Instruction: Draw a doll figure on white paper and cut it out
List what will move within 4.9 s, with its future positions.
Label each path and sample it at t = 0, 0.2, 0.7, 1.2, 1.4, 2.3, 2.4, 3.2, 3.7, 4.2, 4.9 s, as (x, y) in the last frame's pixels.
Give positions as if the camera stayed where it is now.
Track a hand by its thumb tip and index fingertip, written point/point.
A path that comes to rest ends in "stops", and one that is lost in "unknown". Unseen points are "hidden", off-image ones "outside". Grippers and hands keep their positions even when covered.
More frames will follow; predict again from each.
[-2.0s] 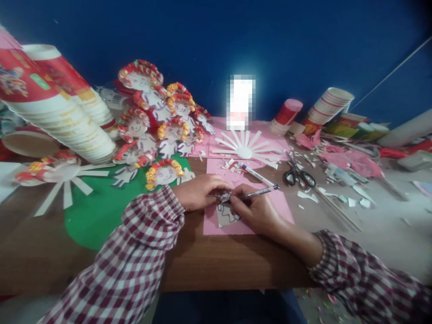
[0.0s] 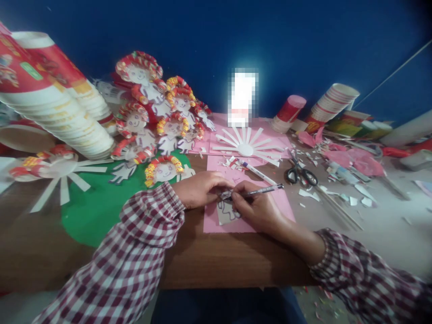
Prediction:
right hand: (235, 196)/(234, 200) (235, 196)/(234, 199) (235, 196)/(235, 200) (235, 198)/(235, 202) (235, 198)/(235, 201) (234, 200)/(235, 203) (234, 200)/(235, 203) (232, 202)/(233, 206) stops

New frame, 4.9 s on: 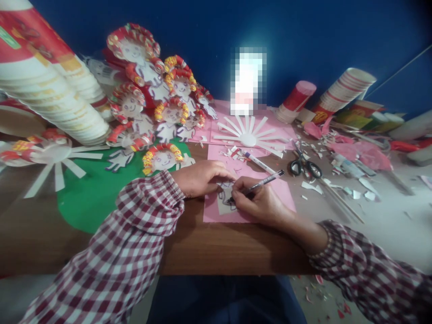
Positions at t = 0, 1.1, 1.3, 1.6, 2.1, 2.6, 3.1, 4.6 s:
black marker pen: (260, 184) (262, 205) (261, 205) (259, 205) (259, 205) (269, 181) (263, 191) (262, 193)
left hand: (225, 186)/(236, 183) (227, 188)/(236, 182) (225, 188)/(231, 191) (224, 190)/(233, 196) (228, 195)/(235, 195) (227, 195)/(235, 196) (225, 193)/(231, 197) (224, 192)/(230, 198)
right hand: (234, 194)/(236, 198) (252, 197)/(243, 198) (248, 196)/(241, 197) (246, 196)/(240, 198) (245, 197)/(240, 199) (257, 181)/(246, 188) (236, 203)/(236, 200) (236, 203)/(236, 199)

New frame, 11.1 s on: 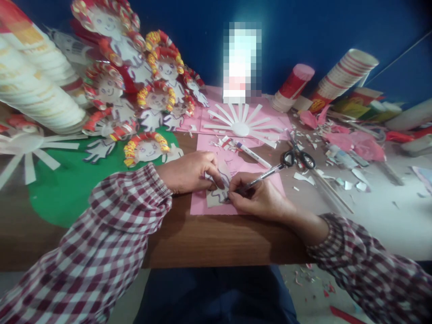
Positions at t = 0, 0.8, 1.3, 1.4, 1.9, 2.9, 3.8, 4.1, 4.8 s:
black marker pen: (258, 180) (258, 178) (259, 175) (259, 175) (257, 174) (261, 172) stops
right hand: (231, 196)/(231, 198) (233, 195)/(234, 196) (235, 195)/(236, 195) (235, 195)/(235, 195) (234, 194)/(235, 194) (234, 189)/(235, 189) stops

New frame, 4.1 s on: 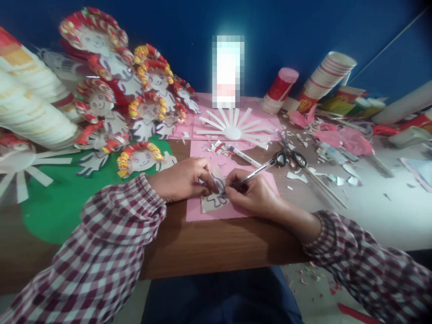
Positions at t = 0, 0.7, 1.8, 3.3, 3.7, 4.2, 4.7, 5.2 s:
black marker pen: (252, 175) (252, 175) (252, 176) (271, 158) (272, 159) (271, 162) (272, 158) (272, 157)
paper doll body template: (215, 193) (215, 192) (216, 192) (206, 184) (207, 187) (210, 190) (214, 190) (215, 189)
left hand: (208, 191)/(217, 194) (210, 191)/(217, 194) (211, 191)/(217, 194) (204, 165)/(197, 166) (203, 170)/(193, 172) (210, 178)/(212, 173) (211, 179)/(216, 172) (210, 186)/(217, 176)
right hand: (227, 190)/(227, 191) (227, 190)/(228, 192) (229, 192)/(232, 192) (257, 158)/(255, 166) (259, 159)/(255, 167) (258, 161)/(255, 166) (262, 157)/(257, 164) (262, 158)/(257, 163)

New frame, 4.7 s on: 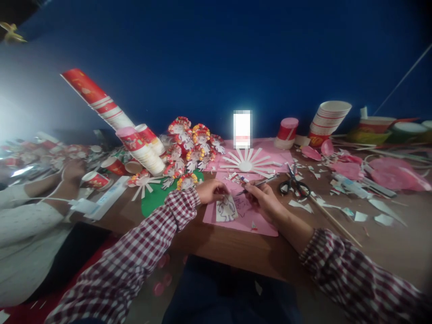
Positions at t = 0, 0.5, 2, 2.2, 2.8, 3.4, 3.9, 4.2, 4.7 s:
paper doll body template: (225, 206) (226, 206) (201, 163) (202, 168) (203, 166) hidden hidden hidden hidden
left hand: (223, 198)/(229, 194) (222, 202)/(228, 196) (196, 160)/(197, 159) (197, 164)/(198, 164) (197, 159)/(197, 158) (212, 215)/(212, 205) stops
right hand: (245, 184)/(249, 189) (245, 184)/(249, 188) (244, 184)/(248, 190) (243, 184)/(248, 190) (244, 183)/(247, 188) (263, 188)/(255, 176) (281, 212)/(270, 202) (283, 209)/(274, 192) (282, 217)/(275, 201)

